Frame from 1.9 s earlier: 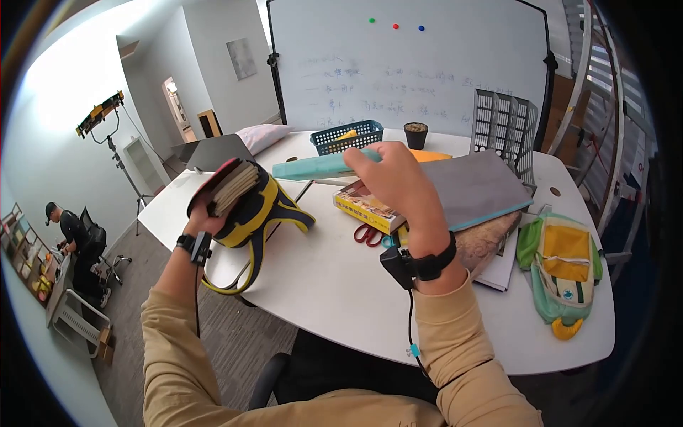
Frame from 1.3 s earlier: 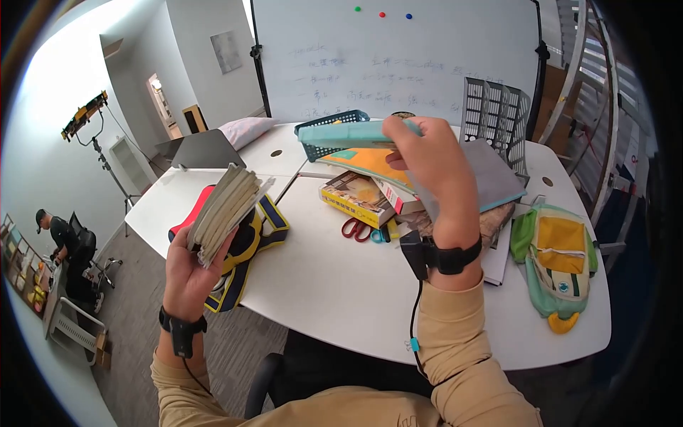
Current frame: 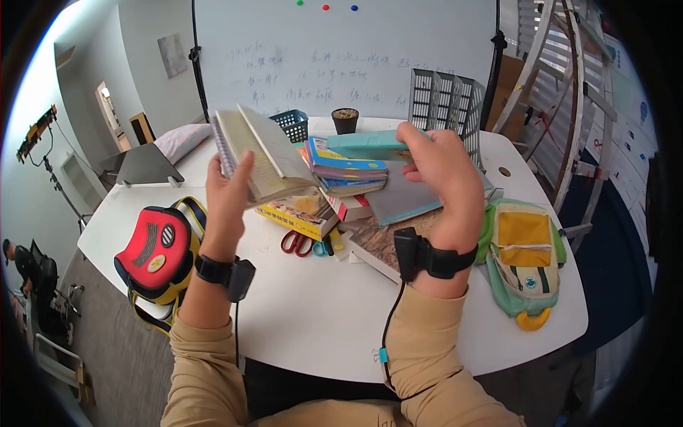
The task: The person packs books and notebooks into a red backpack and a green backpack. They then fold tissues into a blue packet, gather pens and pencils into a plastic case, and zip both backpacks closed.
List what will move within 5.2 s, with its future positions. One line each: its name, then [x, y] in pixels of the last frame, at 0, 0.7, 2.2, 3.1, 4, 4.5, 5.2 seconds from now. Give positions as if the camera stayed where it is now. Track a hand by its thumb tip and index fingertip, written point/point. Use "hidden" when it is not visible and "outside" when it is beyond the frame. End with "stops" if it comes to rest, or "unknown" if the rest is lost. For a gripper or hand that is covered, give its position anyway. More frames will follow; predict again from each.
teal plastic pencil case: [379, 145] [372, 142] [385, 136] [391, 132] [387, 134] [379, 135] [302, 198]
bunch of notebooks with lavender cover: [256, 156] [202, 178] [214, 220] stops
blue poetry book: [347, 157] [347, 157] [348, 153] [391, 183] stops
purple poetry book: [344, 171] [344, 171] [346, 170] [345, 198] [298, 195] [258, 216] [257, 220]
worn white booklet: hidden [281, 197] hidden [273, 180] [267, 180] stops
left hand: [248, 151]/[236, 150] [182, 167]/[173, 159] [327, 163]/[329, 168] [260, 184]/[246, 171] [242, 175]/[247, 176] [222, 184]/[211, 176] [264, 204]/[266, 178]
right hand: [402, 133]/[412, 159] [403, 125]/[410, 152] [422, 123]/[421, 155] [427, 121]/[424, 149] [426, 125]/[427, 156] [415, 122]/[417, 152] [338, 207]/[335, 175]

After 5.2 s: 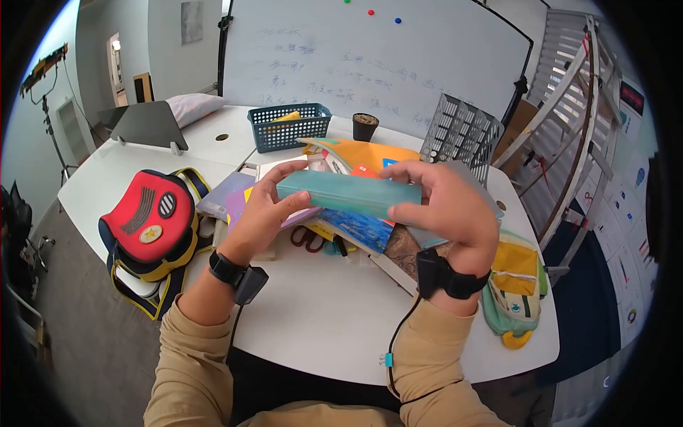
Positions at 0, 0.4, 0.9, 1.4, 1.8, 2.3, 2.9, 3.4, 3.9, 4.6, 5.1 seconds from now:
teal plastic pencil case: [350, 194] [310, 280] [326, 304] [337, 300] [346, 298] [348, 301] [322, 295] [320, 302] [321, 289] [325, 257] [338, 246]
bunch of pens and pencils: hidden hidden hidden hidden hidden [354, 311] [323, 301] [325, 307] [319, 280] hidden hidden
left hand: [309, 193]/[307, 165] [294, 281]/[304, 244] [302, 317]/[320, 287] [310, 312]/[328, 283] [323, 308]/[337, 283] [322, 307]/[330, 288] [327, 265]/[317, 267] [322, 261]/[321, 255] [314, 263]/[315, 261] [301, 254]/[318, 272] [313, 251]/[314, 269]
right hand: [393, 211]/[386, 179] [337, 315]/[338, 269] [336, 330]/[335, 296] [345, 326]/[346, 290] [353, 319]/[351, 286] [354, 321]/[346, 288] [345, 318]/[361, 252] [350, 325]/[351, 294] [359, 293]/[362, 273] [374, 273]/[380, 256] [395, 264]/[395, 251]

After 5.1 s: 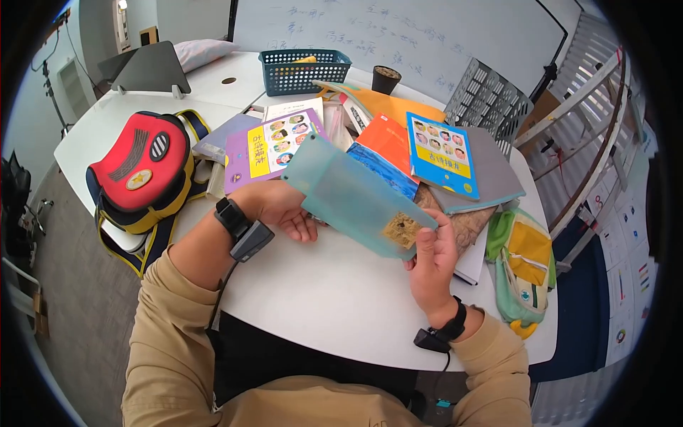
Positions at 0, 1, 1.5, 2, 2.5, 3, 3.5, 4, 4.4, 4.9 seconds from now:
teal plastic pencil case: [357, 199] [510, 152] [529, 204] [525, 224] stops
left hand: [322, 204]/[322, 225] [326, 260]/[348, 215] [332, 263]/[359, 237] [337, 264]/[366, 236] [342, 241]/[349, 221] [339, 224]/[344, 210] [347, 220]/[350, 212] [351, 215]/[351, 208] stops
right hand: [421, 227]/[420, 213] [537, 166]/[543, 166] [540, 205]/[553, 203] [532, 202]/[538, 209] [513, 200]/[520, 206] [428, 288]/[434, 272] [353, 306]/[357, 300] [355, 276]/[355, 284] [354, 270]/[353, 278] [356, 267]/[355, 276]

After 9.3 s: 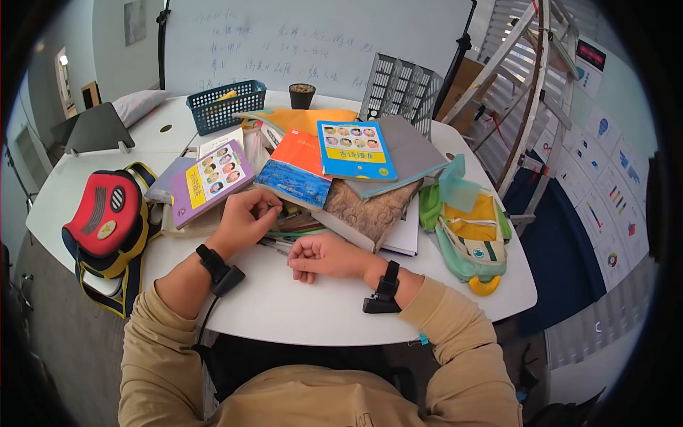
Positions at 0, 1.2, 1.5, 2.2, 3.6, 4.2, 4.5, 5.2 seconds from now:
blue poetry book: [355, 149] [355, 149] [355, 149] [355, 149] [355, 149] [355, 149] [355, 149] [367, 128]
left hand: [276, 210]/[276, 209] [201, 369]/[189, 366] [201, 361]/[196, 375] [197, 374]/[182, 370] [250, 292]/[254, 293] [294, 114]/[291, 121] [278, 100]/[274, 103] [281, 127]/[269, 127]
right hand: [291, 264]/[292, 267] [403, 383]/[411, 374] [404, 374]/[405, 380] [423, 384]/[407, 389] [392, 353]/[382, 343] [389, 114]/[389, 119] [382, 134]/[396, 137] [387, 126]/[395, 126]

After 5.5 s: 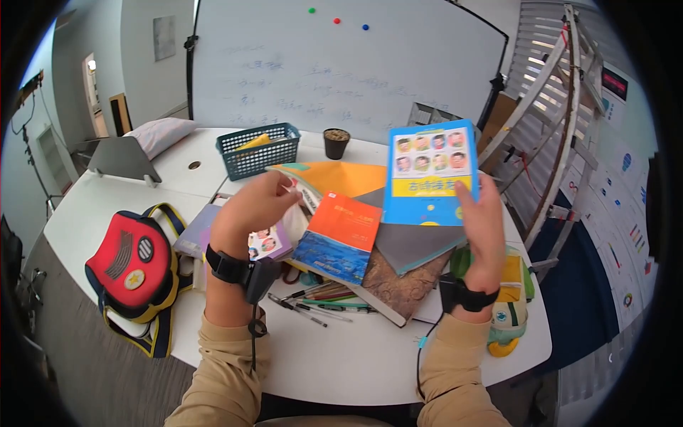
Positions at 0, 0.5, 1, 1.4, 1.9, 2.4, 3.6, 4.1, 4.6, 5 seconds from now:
blue poetry book: [431, 175] [440, 176] [396, 169] [349, 160] [337, 172] [354, 205] [267, 105] [249, 114] [269, 122] [324, 151]
purple poetry book: [259, 242] [255, 234] [251, 217] [276, 190] [330, 111] [360, 159] hidden hidden hidden hidden
orange and blue book: [337, 238] [337, 238] [337, 238] [337, 238] [337, 238] [337, 238] [347, 238] [340, 230] [396, 173] [399, 155]
left hand: [297, 198]/[286, 190] [254, 235]/[248, 206] [240, 193]/[244, 181] [268, 130]/[289, 126] [321, 142]/[313, 132] [346, 183]/[339, 173] [236, 119]/[236, 111] [222, 122]/[222, 118] [244, 125]/[242, 124] [319, 142]/[319, 139]
right hand: [458, 184]/[463, 181] [468, 184]/[472, 182] [445, 179]/[441, 168] [391, 186]/[396, 174] [368, 196]/[378, 183] [382, 211]/[392, 190] [368, 241]/[391, 227] [363, 239]/[376, 229] [435, 174]/[427, 173] [441, 169]/[434, 162]

